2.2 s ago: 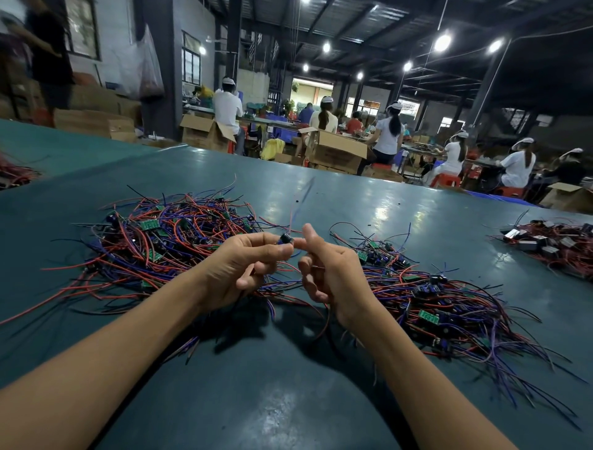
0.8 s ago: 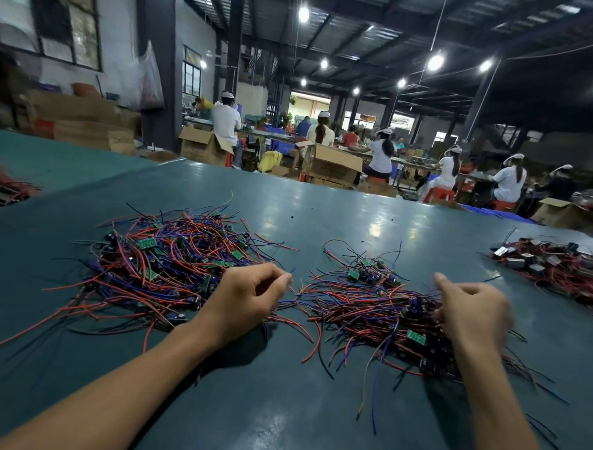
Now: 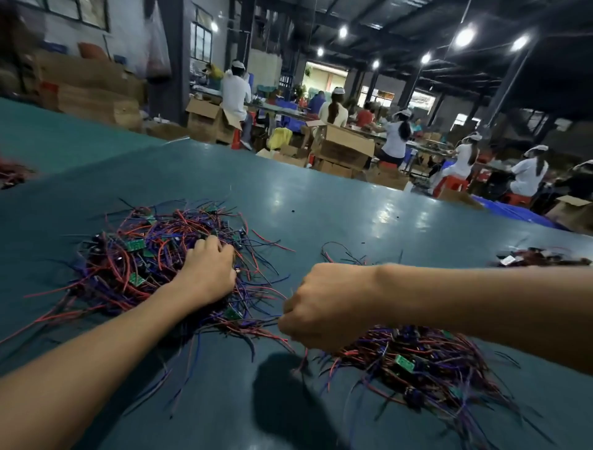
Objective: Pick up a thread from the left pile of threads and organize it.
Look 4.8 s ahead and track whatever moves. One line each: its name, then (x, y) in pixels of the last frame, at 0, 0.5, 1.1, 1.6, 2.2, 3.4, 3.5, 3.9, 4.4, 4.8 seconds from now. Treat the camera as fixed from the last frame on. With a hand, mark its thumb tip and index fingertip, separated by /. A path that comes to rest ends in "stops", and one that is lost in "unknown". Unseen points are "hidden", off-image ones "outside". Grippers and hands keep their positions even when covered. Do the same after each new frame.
small circuit board with colored wires: hidden (237, 243) (262, 250) (274, 262) (274, 268) (263, 249) (265, 251) (237, 245) (251, 246) (269, 257)
left hand: (231, 266)/(224, 259) (237, 253)/(247, 230) (260, 258)/(268, 227) (267, 262)/(273, 229) (275, 268)/(273, 279) (262, 243)/(284, 246) (265, 249)/(284, 251) (243, 239)/(252, 246) (252, 244)/(271, 248) (263, 264)/(278, 261)
right hand: (293, 326)/(299, 318) (266, 265)/(267, 268) (282, 256)/(275, 261) (276, 259)/(277, 272) (289, 256)/(287, 265) (269, 260)/(256, 268) (268, 266)/(254, 272) (245, 290)/(241, 306) (284, 256)/(265, 289) (297, 253)/(276, 267)

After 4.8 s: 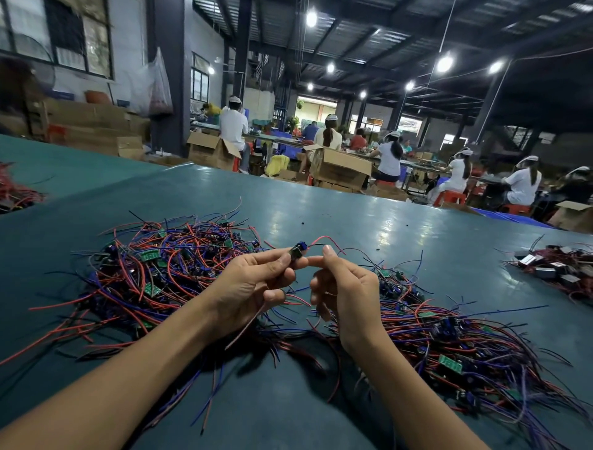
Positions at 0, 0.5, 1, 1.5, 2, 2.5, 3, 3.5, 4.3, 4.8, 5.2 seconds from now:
small circuit board with colored wires: (297, 251) (315, 264) (309, 256) (381, 242) (455, 296) (481, 315) (481, 322) stops
small circuit board with colored wires: hidden hidden hidden hidden hidden hidden (277, 246) (293, 265) (263, 242) (286, 241) (296, 255)
left hand: (289, 262)/(304, 260) (299, 269)/(306, 263) (293, 265)/(297, 248) (290, 272)/(286, 272) (214, 258)/(208, 264) (237, 274)/(229, 281) (286, 260)/(287, 230) (298, 268)/(300, 254) (276, 248)/(276, 231) (283, 241)/(300, 231) (297, 256)/(301, 244)
right hand: (325, 248)/(302, 265) (317, 253)/(300, 254) (319, 253)/(316, 260) (402, 232)/(396, 245) (460, 287)/(467, 295) (480, 304)/(495, 315) (365, 240)/(364, 242) (302, 264)/(292, 264) (365, 242)/(350, 241) (303, 263)/(292, 278) (287, 272)/(274, 284)

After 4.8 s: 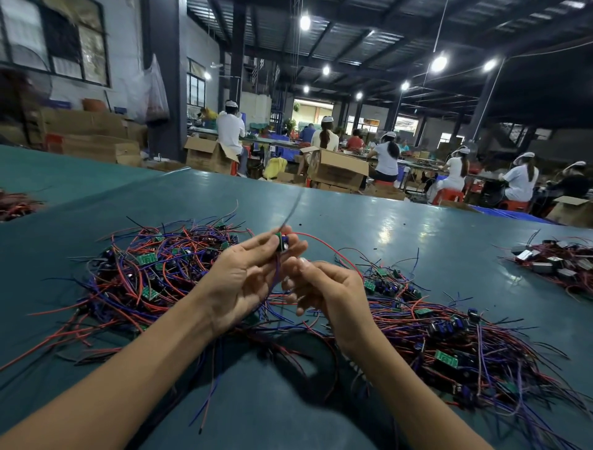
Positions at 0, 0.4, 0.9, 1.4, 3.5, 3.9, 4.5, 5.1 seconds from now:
small circuit board with colored wires: (282, 242) (292, 256) (251, 246) (259, 246) (452, 311) stops
left hand: (278, 241)/(293, 231) (292, 255)/(296, 244) (249, 242)/(238, 234) (260, 242)/(275, 243) (237, 257)/(232, 247) (222, 265)/(213, 270) (226, 275)/(219, 267) (231, 258)/(194, 259)
right hand: (298, 262)/(287, 277) (282, 271)/(270, 283) (263, 290)/(265, 324) (293, 265)/(281, 296) (496, 306)/(484, 299) unknown

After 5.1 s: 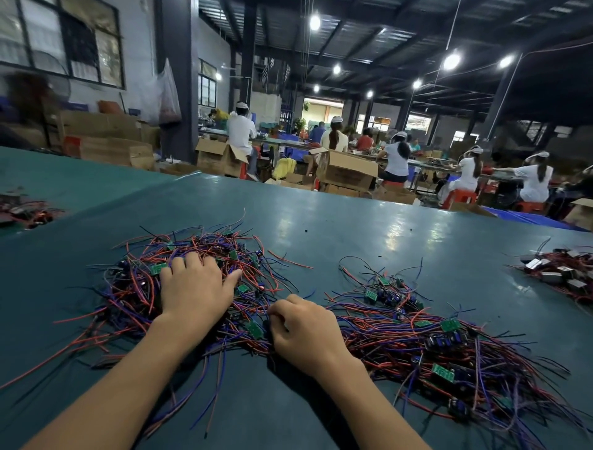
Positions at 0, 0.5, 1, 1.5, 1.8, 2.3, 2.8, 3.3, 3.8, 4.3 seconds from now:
small circuit board with colored wires: hidden hidden hidden (263, 236) (289, 256) (310, 303) (313, 300) (311, 300) (312, 303) (321, 321)
left hand: (237, 269)/(202, 268) (192, 267)/(178, 265) (225, 264)/(228, 251) (261, 246)/(269, 227) (286, 248)/(303, 253) (313, 293)/(324, 308) (314, 291)/(328, 311) (313, 287)/(325, 308) (318, 294)/(326, 304) (326, 315)/(334, 336)
right hand: (271, 312)/(266, 309) (275, 317)/(268, 311) (277, 318)/(270, 316) (285, 304)/(280, 297) (303, 264)/(299, 249) (315, 289)/(308, 294) (321, 286)/(317, 293) (321, 285)/(324, 290) (316, 284)/(318, 306) (368, 262)/(357, 269)

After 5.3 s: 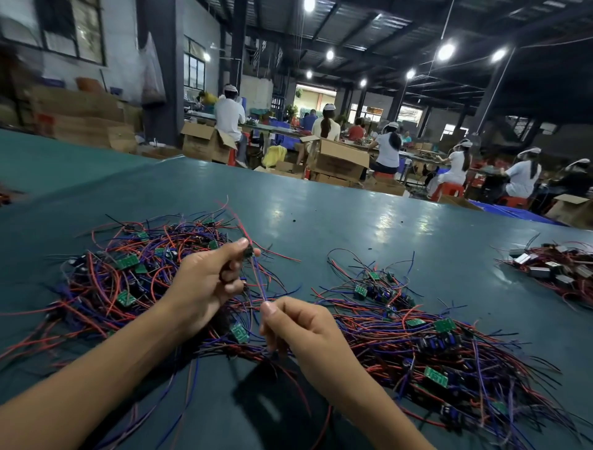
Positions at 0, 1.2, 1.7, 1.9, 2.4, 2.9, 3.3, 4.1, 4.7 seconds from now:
small circuit board with colored wires: (248, 251) (271, 262) (290, 288) (345, 261) (450, 334) hidden hidden hidden hidden
small circuit board with colored wires: hidden hidden hidden hidden hidden hidden (234, 249) (266, 269) (331, 215)
left hand: (249, 241)/(255, 256) (279, 266)/(281, 275) (293, 294)/(297, 299) (270, 261)/(276, 278) (215, 265)/(206, 266) (235, 276)/(242, 240) (231, 270)/(235, 242) (264, 254)/(281, 262) (236, 252)/(235, 269)
right hand: (263, 304)/(264, 336) (296, 283)/(281, 296) (296, 280)/(283, 281) (351, 254)/(340, 264) (466, 306)/(502, 308) (222, 331)/(240, 324) (256, 302)/(257, 310) (272, 274)/(248, 277) (363, 216)/(343, 223)

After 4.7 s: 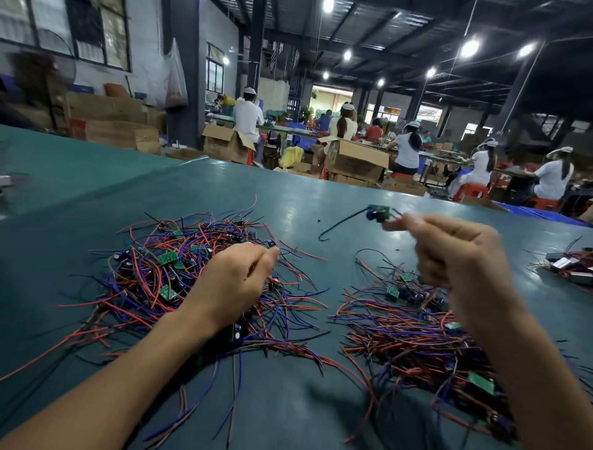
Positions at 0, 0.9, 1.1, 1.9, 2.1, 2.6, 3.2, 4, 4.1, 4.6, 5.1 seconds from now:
small circuit board with colored wires: (378, 213) (413, 277) stops
small circuit board with colored wires: hidden hidden hidden (274, 277) (291, 257) (335, 214) (316, 284) (293, 307) (292, 307) (308, 272) (300, 267)
left hand: (274, 250)/(271, 267) (252, 269)/(237, 267) (249, 268)/(235, 269) (248, 267)/(241, 279) (246, 267)/(240, 282) (247, 267)/(239, 279) (317, 265)/(330, 275) (269, 242)/(272, 252) (265, 240)/(268, 244) (288, 249)/(304, 262) (293, 257)/(306, 256)
right hand: (412, 215)/(389, 222) (419, 276)/(421, 278) (396, 245)/(404, 227) (280, 274)/(291, 278) (296, 254)/(304, 263) (337, 213)/(328, 221) (305, 299)/(310, 290) (281, 320)/(297, 324) (279, 320)/(295, 324) (307, 290)/(295, 278) (309, 287)/(295, 307)

